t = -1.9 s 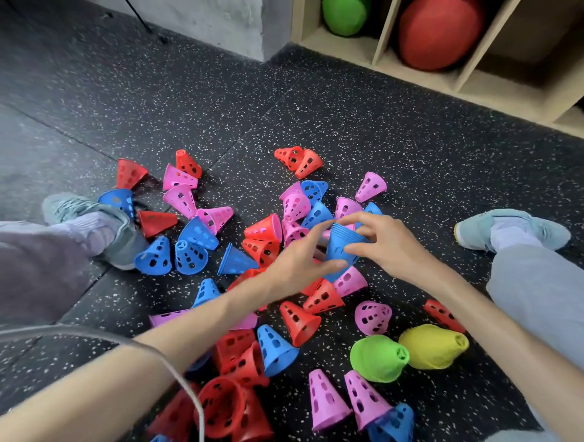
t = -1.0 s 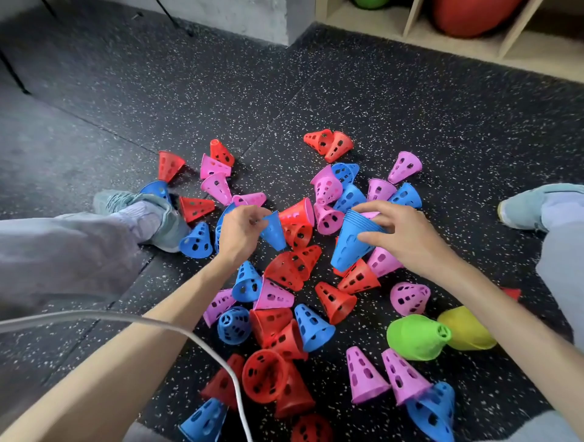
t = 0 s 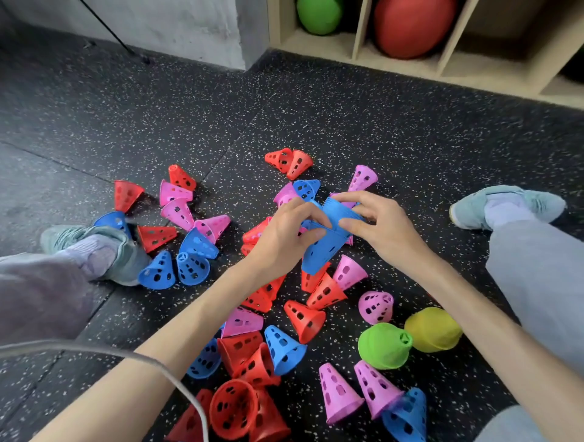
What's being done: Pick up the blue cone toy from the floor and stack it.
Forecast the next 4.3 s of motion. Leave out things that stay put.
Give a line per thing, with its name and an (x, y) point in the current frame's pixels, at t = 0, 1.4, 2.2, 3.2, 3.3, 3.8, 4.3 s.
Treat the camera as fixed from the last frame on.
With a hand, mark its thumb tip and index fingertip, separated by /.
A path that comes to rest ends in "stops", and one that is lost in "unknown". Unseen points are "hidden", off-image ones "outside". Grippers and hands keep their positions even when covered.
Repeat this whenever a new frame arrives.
stack of blue cones: (334, 223) (310, 240) (320, 243) (357, 226) (363, 224) (394, 221) (386, 227)
blue perforated cone: (363, 208) (363, 208) (355, 199) hidden hidden hidden hidden
left hand: (319, 232)/(324, 227) (320, 235)/(306, 216) (328, 240)/(314, 218) (373, 234)/(357, 197) (375, 233)/(361, 197) (348, 212)/(344, 203) (324, 222)/(320, 194)
right hand: (339, 224)/(332, 199) (372, 221)/(364, 207) (371, 197)/(364, 177) (366, 232)/(364, 209) (368, 233)/(368, 206) (401, 214)/(404, 195) (392, 220)/(396, 200)

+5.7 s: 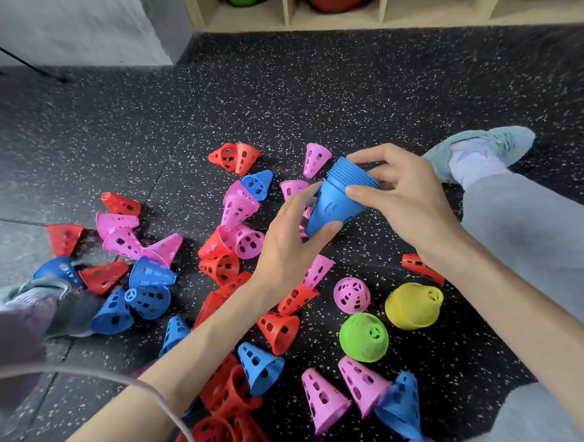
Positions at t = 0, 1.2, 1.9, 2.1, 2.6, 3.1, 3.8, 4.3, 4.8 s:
stack of blue cones: (341, 192) (339, 200) (334, 207) (325, 201) (309, 196) (289, 232) (285, 243) (346, 268) (389, 283)
blue perforated cone: (257, 184) (257, 184) (260, 179) (260, 182) (258, 257) (277, 262) hidden hidden hidden
left hand: (337, 223)/(321, 185) (287, 201)/(290, 190) (255, 186)/(260, 177) (240, 186)/(250, 182) (257, 246)/(257, 244) (281, 240)/(279, 236) (281, 236)/(271, 205) (323, 281)/(317, 241) (395, 418)/(402, 391)
right hand: (348, 189)/(347, 162) (350, 202)/(340, 166) (346, 212)/(335, 176) (338, 206)/(327, 169) (324, 201)/(321, 159) (296, 240)/(285, 203) (296, 252)/(280, 206) (359, 275)/(329, 234) (403, 290)/(371, 245)

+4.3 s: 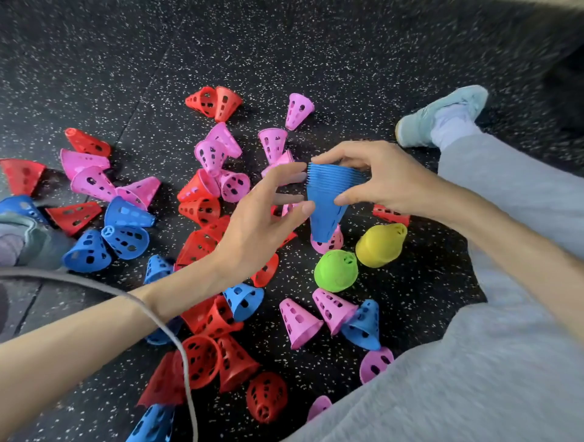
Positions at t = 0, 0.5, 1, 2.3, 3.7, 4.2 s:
stack of blue cones: (328, 196) (365, 209) (371, 213) (333, 141) (282, 200) (269, 216)
blue perforated cone: (362, 324) (362, 324) (363, 323) (322, 194) hidden hidden
left hand: (309, 202)/(304, 168) (360, 325)/(368, 307) (369, 321)/(365, 325) (288, 183)/(286, 165) (237, 284)/(245, 264) (249, 312)/(255, 284)
right hand: (340, 203)/(315, 163) (376, 215)/(352, 175) (379, 219)/(356, 177) (341, 155)/(334, 102) (290, 207)/(272, 165) (278, 222)/(256, 185)

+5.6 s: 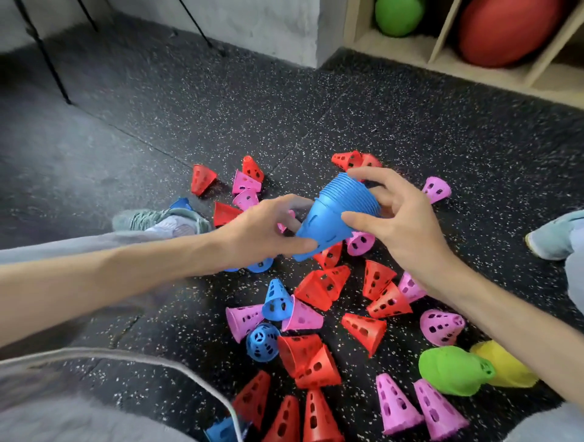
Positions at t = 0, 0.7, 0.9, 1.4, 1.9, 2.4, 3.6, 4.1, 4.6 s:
stack of blue cones: (336, 212) (325, 237) (332, 242) (346, 232) (365, 226) (374, 223) (361, 231) (352, 239) (363, 236)
blue perforated cone: (277, 301) (277, 301) (278, 300) (293, 264) (322, 229) (336, 233) hidden hidden hidden
blue perforated cone: (260, 265) (260, 265) (260, 265) (260, 265) (260, 265) (260, 265) hidden (258, 261) (298, 234)
left hand: (310, 244)/(317, 214) (277, 297)/(287, 271) (274, 305)/(282, 273) (293, 263)/(285, 245) (320, 240)/(311, 213) (317, 247)/(320, 225) (313, 237)/(313, 227) (251, 259)/(259, 244) (286, 225)/(279, 220)
right hand: (345, 215)/(350, 175) (331, 246)/(328, 205) (336, 252)/(335, 211) (352, 240)/(350, 204) (368, 235)/(367, 203) (370, 231)/(376, 199) (367, 236)/(371, 205) (358, 244)/(360, 215) (367, 240)/(367, 215)

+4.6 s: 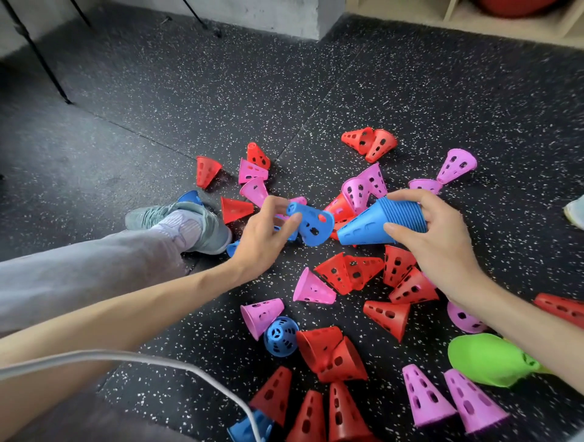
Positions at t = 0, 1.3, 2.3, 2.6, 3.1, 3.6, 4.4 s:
stack of blue cones: (382, 221) (382, 220) (391, 214) (388, 217) (390, 220) (383, 229) (370, 234)
blue perforated cone: (291, 232) (280, 230) (326, 262) (339, 264) (343, 257) (358, 258) hidden
left hand: (297, 214)/(289, 210) (285, 236)/(276, 217) (319, 242)/(328, 238) (334, 244)/(337, 244) (339, 236)/(341, 235) (358, 233)/(359, 231) (362, 236)/(352, 213)
right hand: (387, 226)/(386, 198) (386, 228)/(396, 191) (397, 219)/(409, 183) (393, 223)/(402, 186) (393, 225)/(400, 188) (380, 239)/(382, 200) (368, 250)/(365, 205)

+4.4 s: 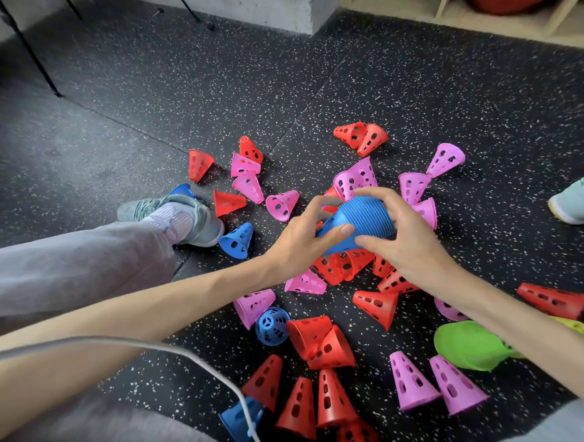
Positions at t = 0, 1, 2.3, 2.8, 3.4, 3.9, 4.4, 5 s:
stack of blue cones: (358, 223) (336, 231) (374, 209) (355, 222) (345, 235) (334, 253) (342, 242) (363, 215)
blue perforated cone: (236, 242) (244, 247) (326, 221) hidden hidden hidden hidden hidden
blue perforated cone: (273, 325) (273, 325) (273, 325) (273, 325) (273, 325) (273, 325) (280, 305) (320, 228)
left hand: (350, 225)/(341, 204) (251, 250)/(249, 240) (332, 234)/(314, 210) (339, 244)/(318, 223) (316, 263)/(314, 242) (286, 324)/(292, 295) (277, 306)/(277, 281) (304, 245)/(284, 240)
right hand: (355, 239)/(352, 195) (342, 243)/(332, 199) (370, 218)/(382, 178) (357, 233)/(364, 191) (346, 239)/(352, 199) (336, 259)/(335, 212) (344, 248)/(343, 200) (352, 220)/(363, 167)

